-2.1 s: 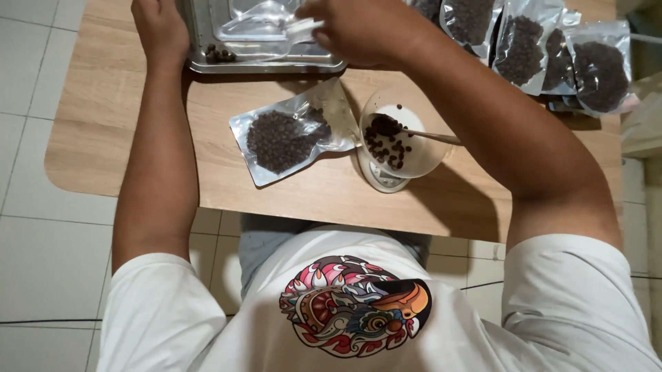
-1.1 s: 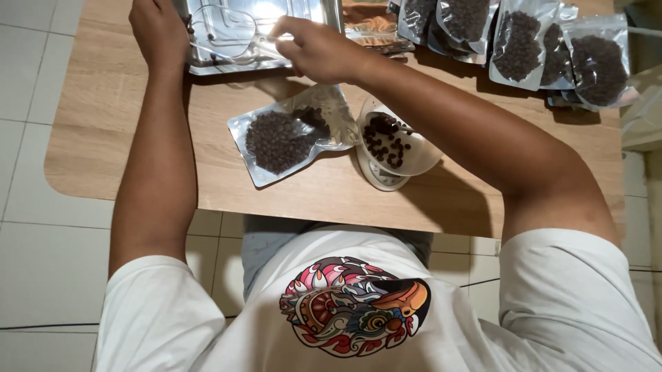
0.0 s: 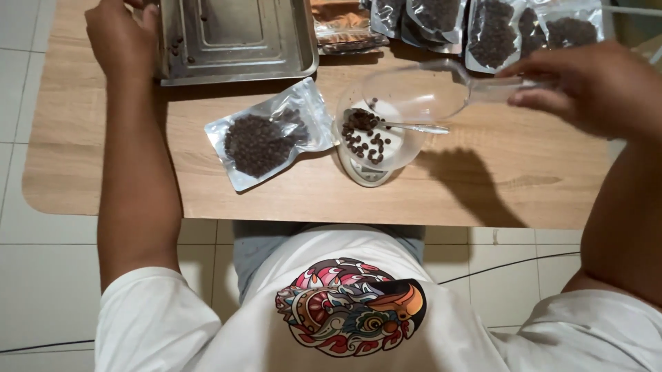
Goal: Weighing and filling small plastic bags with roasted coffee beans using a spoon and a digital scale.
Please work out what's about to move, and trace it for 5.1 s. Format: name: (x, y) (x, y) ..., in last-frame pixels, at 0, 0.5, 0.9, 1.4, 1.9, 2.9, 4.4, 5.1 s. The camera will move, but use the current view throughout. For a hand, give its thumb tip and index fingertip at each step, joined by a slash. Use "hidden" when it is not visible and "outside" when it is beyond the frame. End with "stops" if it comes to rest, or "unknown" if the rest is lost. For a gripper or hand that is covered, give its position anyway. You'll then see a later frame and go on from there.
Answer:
metal tray: (238, 29) (238, 29) (233, 30) (235, 30) (229, 26) (237, 30) (237, 36) (254, 39)
clear plastic scoop: (429, 93) (350, 20) (249, 8) (224, 23) (219, 34) (204, 45) (365, 32) (290, 33)
left hand: (148, 5)/(143, 12) (153, 15)/(154, 10) (139, 9)/(136, 25) (132, 5)/(140, 27) outside/(122, 28) (128, 4)/(137, 28) (137, 6)/(136, 31) outside
right hand: (517, 106)/(502, 71) (428, 45)/(425, 18) (290, 8)/(301, 24) (274, 36)/(263, 14) (280, 43)/(265, 24) (236, 17)/(243, 26) (541, 19)/(518, 16) (341, 40)/(334, 33)

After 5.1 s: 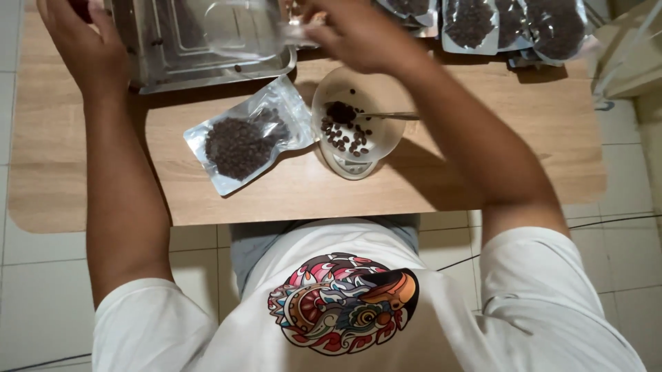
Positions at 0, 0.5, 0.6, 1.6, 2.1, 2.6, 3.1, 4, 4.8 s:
clear plastic scoop: (253, 29) (235, 35) stops
metal spoon: (372, 115) (372, 115) (372, 115) (366, 108) (427, 85) (424, 94) (401, 101) (395, 89) (390, 95)
silver pouch of coffee beans: (249, 137) (249, 137) (249, 137) (256, 130) (249, 140) (249, 140) (264, 141) (261, 132) (292, 144)
left hand: outside (94, 6)/outside (101, 0)/outside (280, 170)/(258, 101) unknown
right hand: (305, 32)/(298, 25) (348, 41)/(345, 17) (394, 50)/(392, 33) (382, 99)/(383, 96) (473, 64)/(461, 73) (467, 71)/(456, 79) (434, 74)/(432, 86) (429, 86)/(427, 83) (418, 82)/(417, 87)

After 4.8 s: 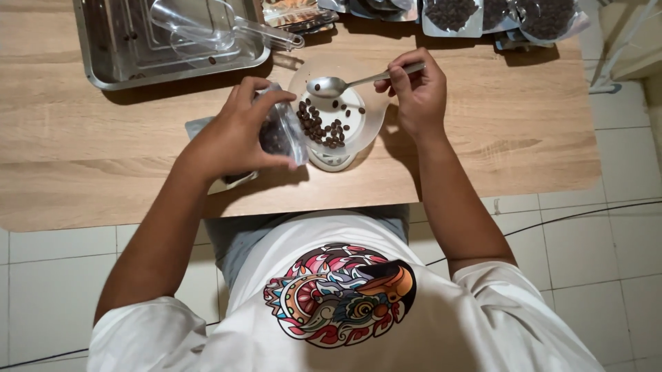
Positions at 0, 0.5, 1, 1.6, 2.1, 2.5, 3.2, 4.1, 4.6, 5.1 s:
metal spoon: (364, 80) (359, 80) (335, 93) (345, 90) (345, 90) (345, 90) (347, 87) (347, 112) (344, 99) (384, 73)
silver pouch of coffee beans: (269, 134) (244, 134) (257, 136) (259, 140) (264, 142) (214, 102) (266, 81) (260, 81) (260, 80) (269, 83)
left hand: (293, 173)/(293, 98) (265, 161)/(251, 101) (278, 158)/(258, 109) (273, 175)/(210, 74) (283, 193)/(241, 106) (246, 143)/(207, 73) (277, 127)/(267, 69) (261, 128)/(249, 75) (257, 129)/(247, 73) (254, 130)/(253, 78)
right hand: (391, 65)/(394, 70) (378, 69)/(384, 64) (365, 103)/(355, 89) (270, 160)/(291, 140) (280, 164)/(287, 155) (397, 73)/(401, 47) (367, 76)/(358, 70) (400, 59)/(375, 65) (361, 96)/(357, 88) (425, 46)/(417, 56)

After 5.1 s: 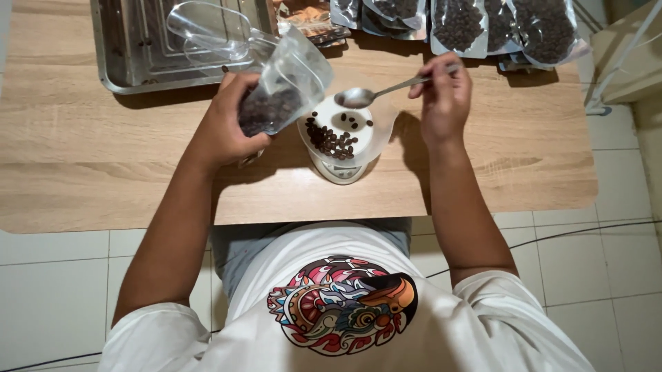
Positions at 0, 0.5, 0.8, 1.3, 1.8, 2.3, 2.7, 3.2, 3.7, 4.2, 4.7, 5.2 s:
metal spoon: (395, 87) (393, 64) (406, 85) (366, 96) (411, 68) (403, 68) (365, 92) (409, 68) (406, 60) (363, 91) (372, 85) (398, 69)
right hand: (437, 62)/(428, 71) (441, 78)/(428, 72) (469, 43)/(444, 60) (403, 64)/(386, 78) (485, 50)/(454, 55) (478, 53)/(446, 57) (402, 56)/(383, 74) (482, 47)/(451, 54) (482, 52)/(452, 53) (406, 54)/(386, 71) (413, 52)/(396, 66) (459, 43)/(435, 51)

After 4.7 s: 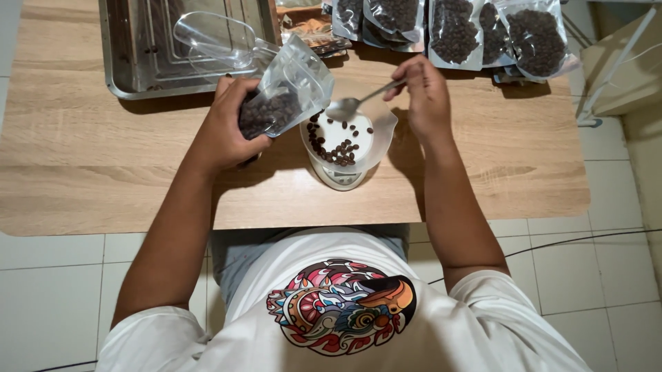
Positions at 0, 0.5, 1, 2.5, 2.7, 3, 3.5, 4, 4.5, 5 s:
metal spoon: (372, 94) (398, 78) (404, 62) (394, 62) (404, 119) (378, 103) (389, 107) (391, 86) (383, 71) (400, 126)
right hand: (412, 63)/(396, 76) (457, 55)/(433, 63) (475, 77)/(449, 66) (461, 69)/(439, 63) (456, 71)/(434, 88) (418, 80)/(402, 90) (433, 69)/(413, 87) (437, 68)/(421, 74) (439, 83)/(419, 75) (418, 86)/(409, 108)

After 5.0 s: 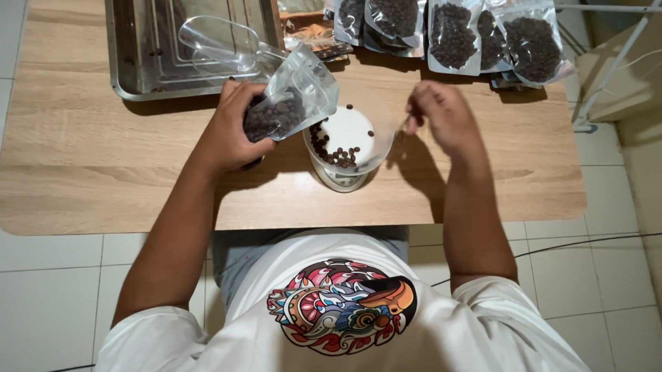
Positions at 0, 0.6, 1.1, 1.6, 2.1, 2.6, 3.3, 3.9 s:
metal spoon: (401, 129) (400, 131) (394, 108) (381, 99) (390, 91) (395, 79) (373, 99) (410, 79)
right hand: (418, 90)/(410, 112) (436, 79)/(420, 105) (445, 73)/(424, 90) (423, 75)/(405, 87) (441, 75)/(421, 80) (466, 80)/(439, 76) (412, 70)/(397, 83) (484, 60)/(458, 65)

